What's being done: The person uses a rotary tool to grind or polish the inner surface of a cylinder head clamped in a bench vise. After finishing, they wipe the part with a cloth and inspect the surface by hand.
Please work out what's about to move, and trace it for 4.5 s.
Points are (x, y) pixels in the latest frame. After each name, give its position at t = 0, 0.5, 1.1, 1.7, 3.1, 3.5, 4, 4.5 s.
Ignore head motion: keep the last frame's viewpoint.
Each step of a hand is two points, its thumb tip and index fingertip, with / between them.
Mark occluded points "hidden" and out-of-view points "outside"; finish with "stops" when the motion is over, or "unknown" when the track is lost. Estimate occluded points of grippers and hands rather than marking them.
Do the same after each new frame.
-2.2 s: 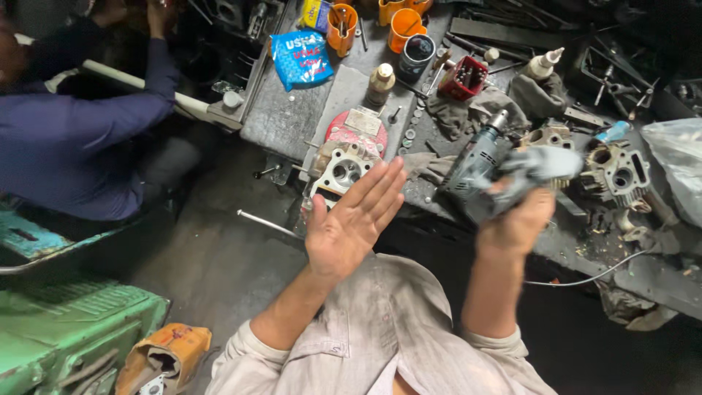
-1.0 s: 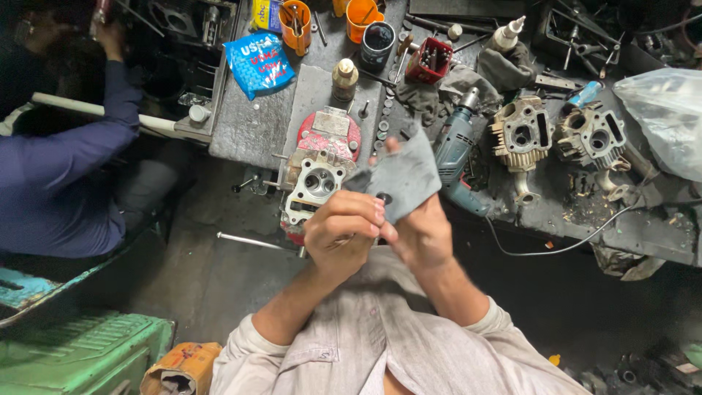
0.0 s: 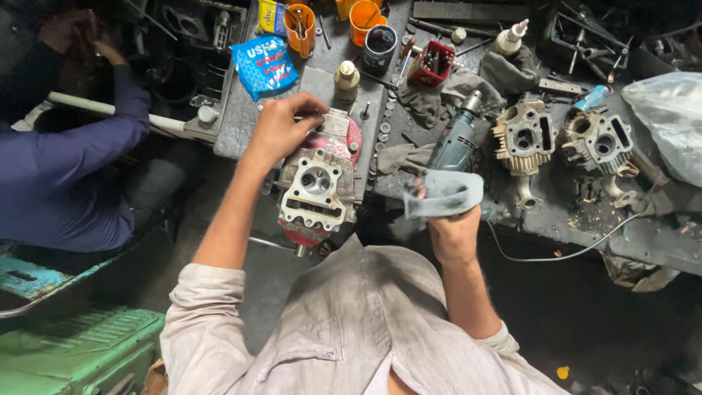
small grey cloth: (444, 194) (391, 260) (423, 249) (328, 190) (380, 251) (377, 219) (383, 265) (361, 272)
left hand: (322, 118)/(325, 106) (402, 279)/(413, 229) (357, 285)/(360, 268) (401, 265)/(403, 253) (400, 255)/(406, 244) (395, 252)/(395, 246) (405, 267)/(412, 259) (392, 268)/(401, 258)
right hand: (419, 206)/(428, 184) (407, 271)/(410, 258) (524, 235)/(506, 225) (340, 219)/(327, 194) (378, 193)/(346, 184) (367, 159)/(352, 161) (367, 191)/(344, 183) (379, 205)/(371, 186)

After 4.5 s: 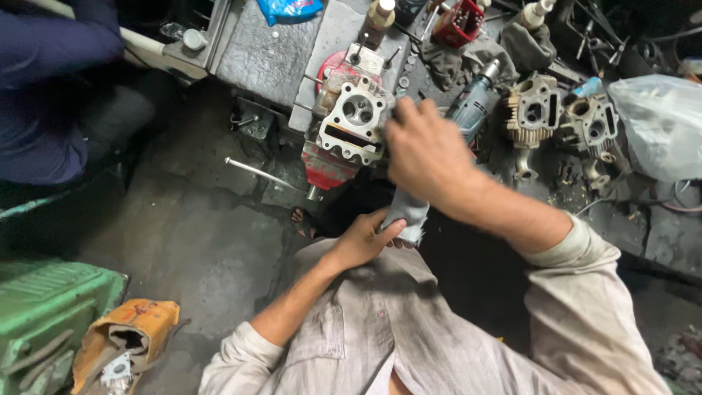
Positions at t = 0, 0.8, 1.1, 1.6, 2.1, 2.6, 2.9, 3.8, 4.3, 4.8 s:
small grey cloth: (407, 214) (380, 250) (428, 289) (531, 238) (556, 207) (586, 170) stops
large frayed pale blue rag: hidden hidden hidden hidden hidden hidden hidden (363, 294) (363, 227) (365, 222)
left hand: (403, 228)/(409, 220) (372, 255)/(380, 246) (428, 291)/(429, 282) (445, 316)/(448, 306) (392, 319)/(394, 312) (361, 334)/(363, 329) (326, 354)/(327, 346) (371, 291)/(371, 270) (346, 220)/(355, 220) (332, 214)/(343, 204)
right hand: (409, 158)/(402, 138) (393, 284)/(392, 260) (429, 309)/(443, 287) (546, 267)/(566, 248) (451, 278)/(443, 276) (439, 221)/(437, 215) (441, 217)/(440, 214) (371, 285)/(378, 278) (393, 210)/(393, 193) (403, 208)/(400, 210)

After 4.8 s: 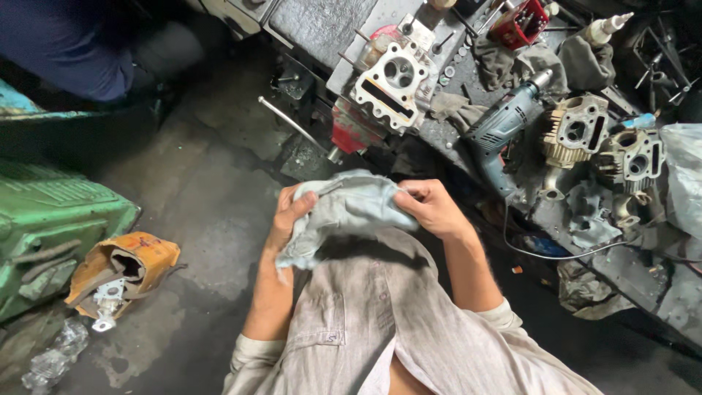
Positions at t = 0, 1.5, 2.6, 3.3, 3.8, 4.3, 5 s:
large frayed pale blue rag: (349, 211) (406, 139) (446, 137) (410, 199) (437, 186) (451, 123) (416, 158)
left hand: (311, 200)/(327, 190) (365, 161)/(349, 137) (417, 176)/(410, 172) (430, 206)/(412, 205) (423, 220)/(422, 160) (421, 175)/(415, 149) (420, 179)/(424, 161)
right hand: (392, 198)/(390, 200) (486, 135)/(473, 145) (486, 156)/(500, 165) (432, 208)/(407, 171) (465, 141)/(431, 146) (380, 113)/(374, 88) (394, 104)/(384, 89)

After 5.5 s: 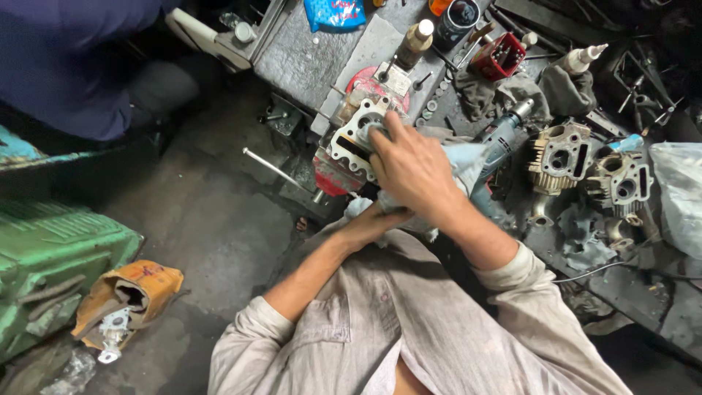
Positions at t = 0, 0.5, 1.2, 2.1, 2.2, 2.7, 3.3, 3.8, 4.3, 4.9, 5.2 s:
large frayed pale blue rag: (450, 181) (412, 196) (435, 209) (411, 207) (411, 218) (415, 210) (414, 214) (413, 207) (414, 201) (421, 193) (408, 211)
left hand: (412, 213)/(419, 204) (415, 211)/(423, 195) (410, 217)/(416, 206) (406, 220)/(416, 217) (408, 221)/(417, 219) (409, 220)/(418, 217) (411, 217)/(416, 218) (408, 214)/(417, 207) (398, 213)/(406, 206) (398, 222)/(408, 215) (398, 213)/(407, 207)
right hand: (381, 157)/(382, 140) (404, 157)/(397, 136) (400, 164)/(412, 164) (405, 152)/(404, 138) (391, 160)/(390, 136) (401, 140)/(385, 126) (399, 155)/(389, 127) (407, 152)/(375, 130) (410, 146)/(403, 133) (425, 140)/(416, 135) (392, 155)/(386, 133)

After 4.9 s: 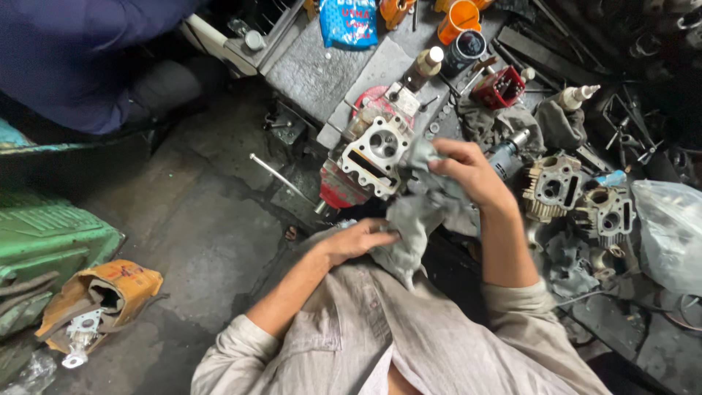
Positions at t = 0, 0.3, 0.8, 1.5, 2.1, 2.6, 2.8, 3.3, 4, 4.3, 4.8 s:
large frayed pale blue rag: (422, 211) (409, 228) (403, 220) (400, 232) (394, 245) (420, 236) (425, 223) (409, 224) (408, 217) (394, 229) (404, 211)
left hand: (397, 238)/(407, 232) (398, 229)/(406, 224) (393, 226)/(401, 222) (379, 245)/(378, 212) (397, 238)/(396, 224) (388, 266)/(406, 224) (383, 270)/(403, 223) (393, 258)/(402, 238) (386, 248)/(392, 234) (382, 245)/(386, 234) (390, 235)/(394, 226)
right hand: (431, 160)/(422, 154) (399, 172)/(395, 150) (403, 169)/(391, 146) (424, 235)/(423, 229) (408, 254)/(409, 237) (463, 214)/(434, 213) (434, 195)/(426, 182) (396, 168)/(375, 147) (412, 160)/(417, 154) (398, 172)/(381, 147) (420, 164)/(386, 147)

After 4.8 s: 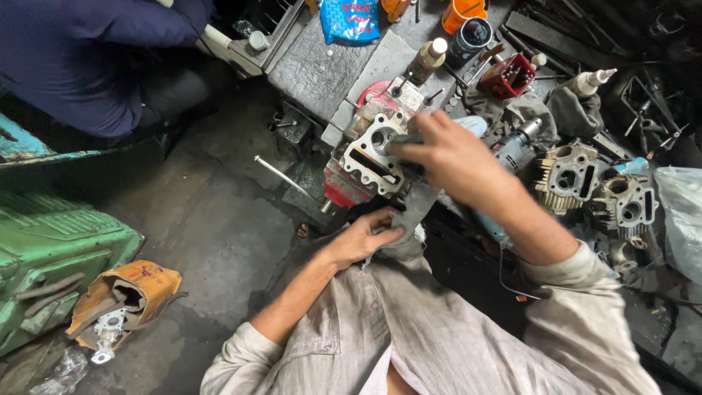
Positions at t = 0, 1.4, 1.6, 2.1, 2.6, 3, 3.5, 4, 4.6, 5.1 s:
large frayed pale blue rag: (415, 208) (410, 237) (421, 208) (410, 236) (404, 213) (420, 215) (422, 205) (436, 186) (432, 187) (446, 189)
engine valve: (397, 91) (397, 91) (397, 91) (397, 91) (397, 91) (397, 91) (393, 78) (465, 196) hidden hidden
left hand: (400, 232)/(405, 223) (401, 235)/(405, 231) (399, 238)/(404, 231) (396, 234)/(401, 227) (385, 242)/(391, 230) (355, 171)/(361, 163) (391, 74)/(400, 63) (457, 225)/(457, 224) (475, 232)/(477, 233) (479, 265)/(494, 258)
right hand: (432, 161)/(397, 144) (415, 177)/(390, 149) (427, 174)/(385, 148) (408, 164)/(413, 155) (385, 150)/(388, 151) (449, 203)/(447, 199) (454, 175)/(452, 181) (471, 190)/(459, 183) (460, 217)/(452, 194) (479, 207)/(472, 204)

